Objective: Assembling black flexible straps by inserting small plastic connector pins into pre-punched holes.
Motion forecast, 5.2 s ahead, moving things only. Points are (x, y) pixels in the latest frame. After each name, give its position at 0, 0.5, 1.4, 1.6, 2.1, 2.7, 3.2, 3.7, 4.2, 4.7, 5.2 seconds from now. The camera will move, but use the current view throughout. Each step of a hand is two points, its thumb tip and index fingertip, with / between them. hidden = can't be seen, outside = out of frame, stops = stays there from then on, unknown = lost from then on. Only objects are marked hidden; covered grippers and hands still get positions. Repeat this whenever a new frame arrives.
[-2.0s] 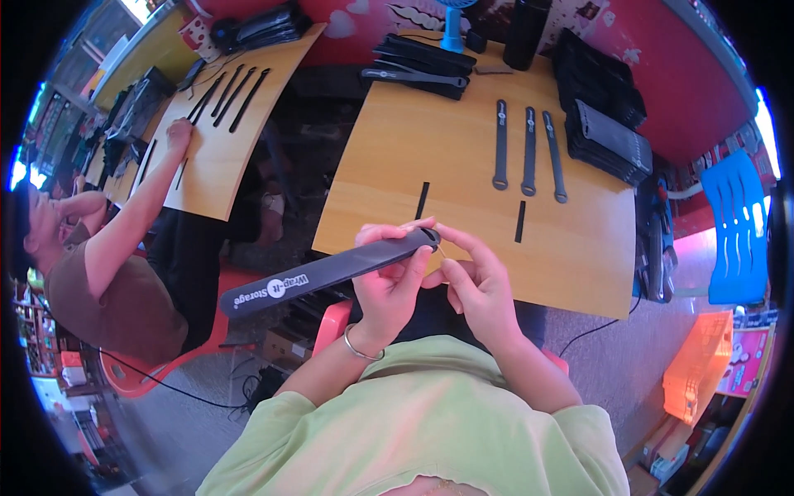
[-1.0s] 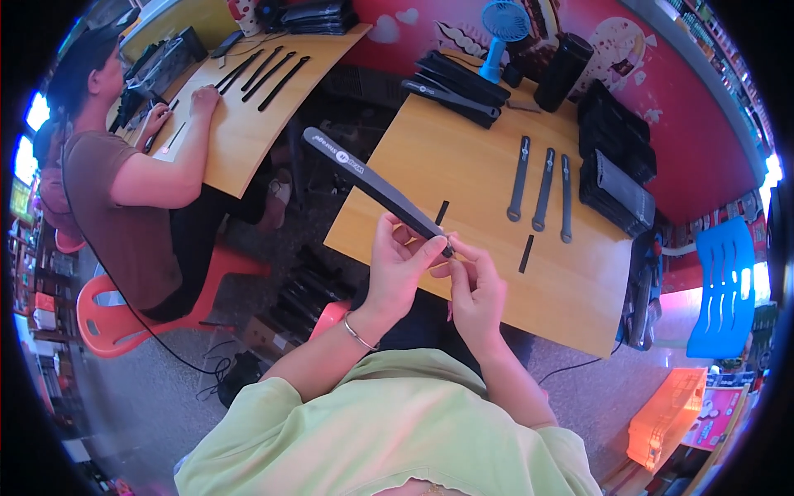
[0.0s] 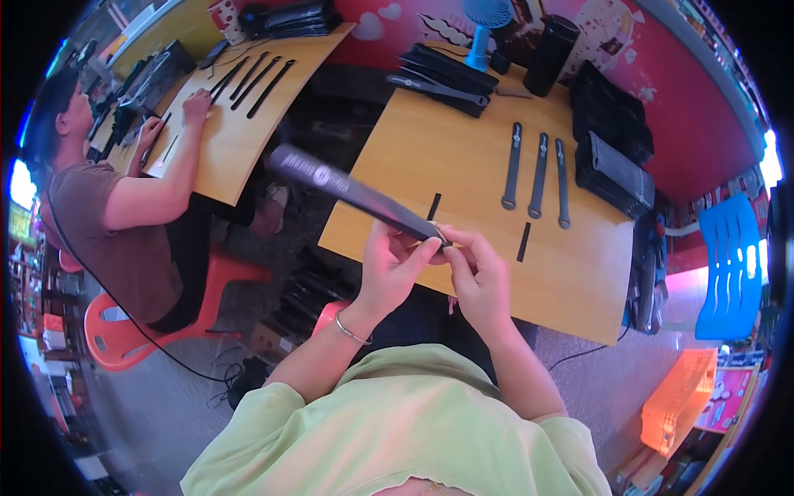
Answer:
bunch of black straps: (360, 196) (387, 177) (454, 213) (443, 218) (430, 194) (463, 240) (417, 247) (373, 193) (380, 196) (391, 202) (394, 207)
black strap with logo: hidden hidden hidden hidden hidden (472, 242) (534, 138) (511, 119) (492, 149) stops
left hand: (435, 239)/(425, 219) (447, 250)/(431, 224) (432, 277)/(437, 241) (437, 268)/(451, 226) (419, 254)/(435, 219) (437, 286)/(457, 267) (380, 287)/(402, 281) (353, 233)/(383, 230) (377, 233)/(401, 217) (390, 245)/(412, 225) (391, 247)/(414, 229)
right hand: (451, 247)/(444, 224) (456, 252)/(446, 234) (479, 252)/(464, 230) (460, 273)/(448, 247) (488, 276)/(502, 239) (488, 231)/(481, 226) (577, 92)/(582, 93) (520, 121)/(518, 112) (487, 186)/(492, 173) (508, 178)/(511, 170) (537, 182)/(538, 180)

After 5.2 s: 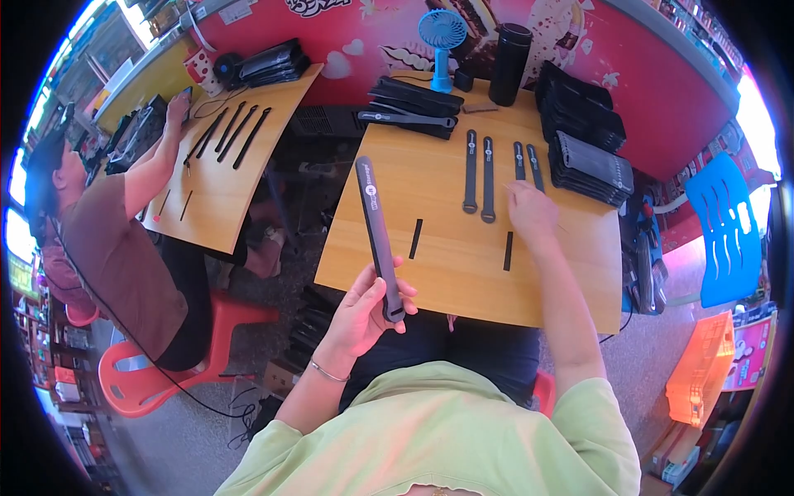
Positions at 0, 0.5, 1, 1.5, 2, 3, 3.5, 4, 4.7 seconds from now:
bunch of black straps: (378, 238) (376, 240) (385, 232) (353, 237) (350, 255) (355, 333) (351, 216) (349, 217) (361, 218)
thin pin tool: hidden hidden hidden (434, 283) (442, 288) hidden hidden hidden (420, 263)
left hand: (380, 275)/(400, 256) (380, 275)/(399, 255) (396, 281)/(409, 258) (405, 266)/(405, 244) (421, 272)/(412, 253) (421, 276)/(403, 264) (407, 251)/(397, 231) (424, 265)/(406, 246) (424, 270)/(422, 266)
right hand: (516, 191)/(517, 189) (503, 189)/(503, 181) (488, 195)/(485, 184) (443, 286)/(434, 254) (451, 292)/(452, 255) (436, 277)/(427, 253) (427, 270)/(427, 255) (435, 260)/(431, 251) (428, 270)/(429, 265)

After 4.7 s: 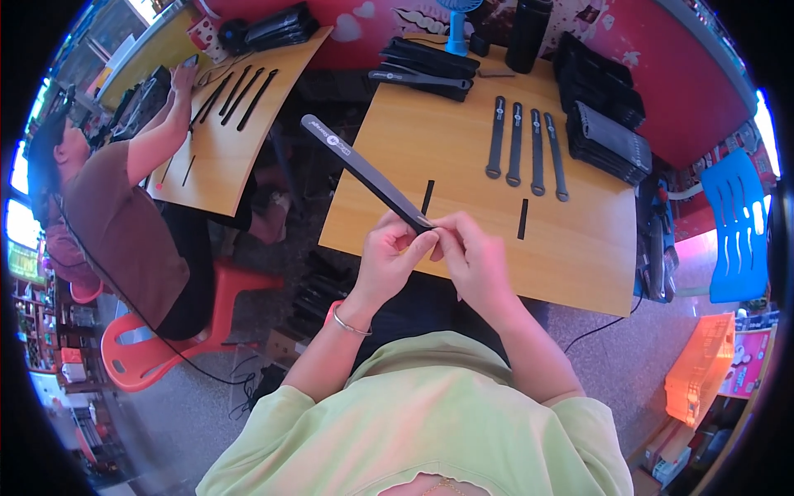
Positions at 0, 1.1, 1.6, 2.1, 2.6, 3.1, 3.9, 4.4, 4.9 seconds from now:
bunch of black straps: (368, 175) (429, 209) (439, 231) (383, 203) (374, 197) (377, 178) (352, 210) (340, 249) (352, 293)
thin pin tool: (431, 224) (445, 241) (558, 94) (510, 118) (473, 137) (469, 166) (456, 247) (447, 245) (437, 238)
black strap with logo: hidden (434, 200) (529, 129) (509, 63) (478, 117) stops
left hand: (434, 232)/(433, 228) (428, 231)/(444, 224) (419, 265)/(429, 271) (372, 234)/(399, 233) (376, 225)/(402, 208) (412, 227)/(425, 200) (438, 234)/(424, 205) (436, 236)/(418, 216) (432, 236)/(416, 222)
right hand: (439, 232)/(440, 226) (448, 258)/(450, 224) (552, 92)/(553, 93) (529, 54)/(532, 49) (490, 140)/(480, 134) (483, 196)/(471, 178) (463, 254)/(466, 221) (464, 247)/(461, 219) (446, 244)/(444, 214)

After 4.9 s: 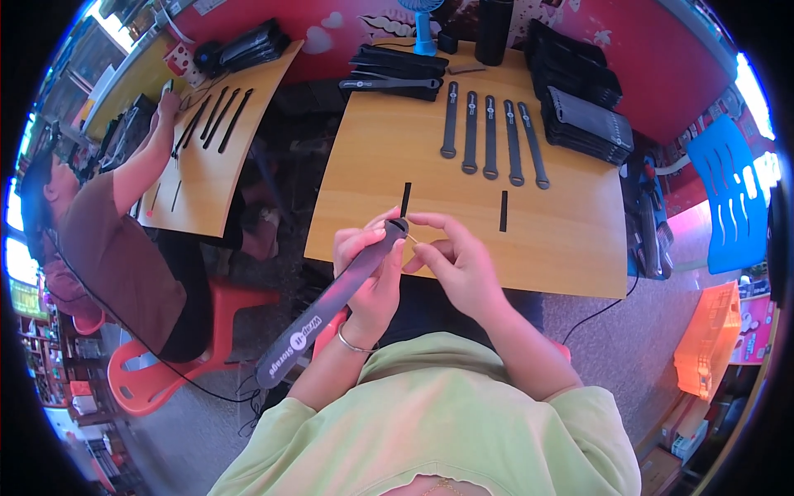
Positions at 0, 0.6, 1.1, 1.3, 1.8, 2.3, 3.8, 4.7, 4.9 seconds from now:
bunch of black straps: (333, 301) (316, 215) (314, 228) (318, 210) (338, 167) (347, 178) (386, 228) (307, 257) (277, 253)
thin pin tool: (413, 241) (407, 237) (408, 226) (406, 222) (403, 211) hidden (412, 253) hidden hidden
black strap with logo: hidden hidden hidden hidden hidden hidden (384, 219) (381, 84) (346, 108)
left hand: (406, 239)/(388, 227) (391, 226)/(373, 201) (394, 225)/(373, 205) (394, 218)/(374, 196) (397, 211)/(382, 199) (417, 230)/(414, 227) (384, 233)/(399, 229) (296, 284)/(308, 287) (277, 273)/(298, 261)
right hand: (422, 245)/(418, 216) (417, 239)/(412, 212) (418, 228)/(408, 207) (423, 236)/(411, 212) (419, 228)/(415, 209) (426, 231)/(418, 218) (428, 277)/(415, 232) (406, 61)/(412, 77) (370, 124)/(373, 121)

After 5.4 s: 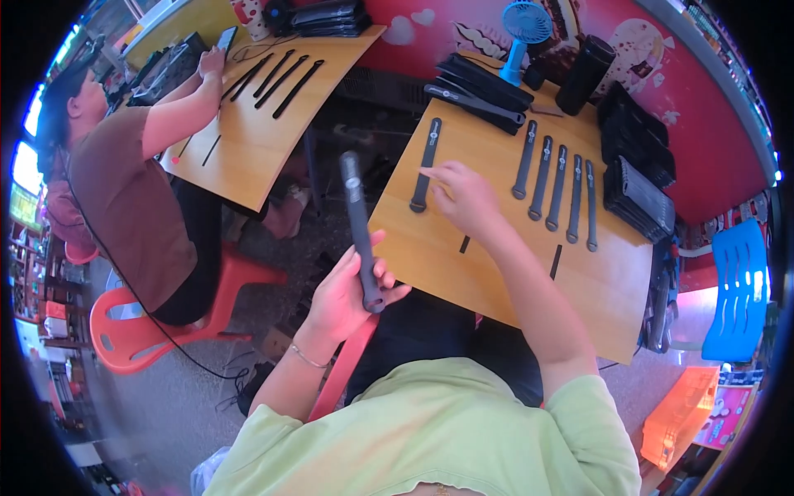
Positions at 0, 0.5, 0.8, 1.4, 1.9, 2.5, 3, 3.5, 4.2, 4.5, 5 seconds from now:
bunch of black straps: (361, 232) (423, 208) (397, 225) (385, 231) (371, 252) (370, 282) (374, 255) (396, 186) (418, 179) (420, 178) (504, 254)
thin pin tool: hidden (505, 274) (506, 271) (483, 281) (481, 280) (470, 268) (468, 254) hidden hidden hidden hidden
left hand: (362, 249)/(383, 229) (456, 258)/(467, 225) (461, 266)/(458, 234) (465, 268)/(455, 235) (465, 267)/(453, 241) (461, 264)/(447, 242) (459, 259)/(448, 235) (462, 248)/(455, 235) (465, 256)/(461, 249) (474, 253)/(470, 250) (468, 304)/(463, 304)
right hand: (440, 186)/(434, 171) (485, 272)/(493, 270) (498, 283)/(499, 259) (492, 289)/(496, 258) (494, 287)/(491, 256) (479, 280)/(482, 241) (481, 265)/(482, 235) (474, 260)/(469, 237) (478, 266)/(471, 247) (484, 260)/(477, 239) (547, 223)/(541, 202)

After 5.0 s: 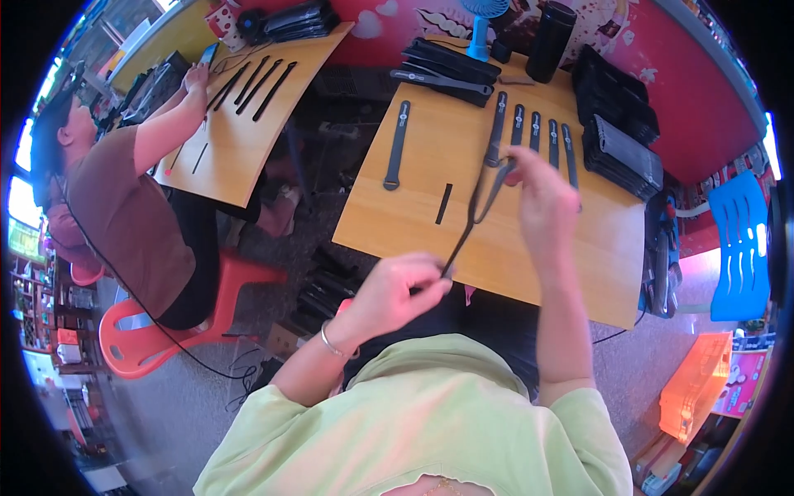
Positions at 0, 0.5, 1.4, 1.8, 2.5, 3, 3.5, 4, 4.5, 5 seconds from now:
bunch of black straps: (471, 217) (392, 211) (443, 239) (423, 228) (404, 120) (396, 111) (365, 92) (413, 184) (404, 193) (369, 195)
thin pin tool: hidden hidden hidden hidden (424, 184) (415, 168) hidden hidden hidden (475, 236)
black strap with logo: (398, 145) (398, 145) (398, 145) (398, 145) (398, 141) (394, 128) stops
black strap with logo: (494, 192) (394, 217) (541, 154) (645, 115) (427, 161) (421, 147) (411, 138) (405, 143) stops
left hand: (443, 272)/(439, 273) (426, 233)/(435, 217) (427, 264)/(426, 279) (397, 255)/(388, 263) (400, 151)/(392, 138) (391, 138)/(387, 129) (374, 113)/(379, 116) (421, 198)/(447, 188) (459, 241)/(461, 205) (442, 232)/(437, 195)
right hand: (513, 183)/(501, 160) (469, 250)/(453, 216) (564, 125)/(556, 130) (661, 102)/(654, 111) (448, 186)/(436, 174) (427, 168)/(424, 156) (418, 160)/(419, 145) (460, 260)/(465, 229) (478, 256)/(475, 234) (485, 243)/(474, 216)

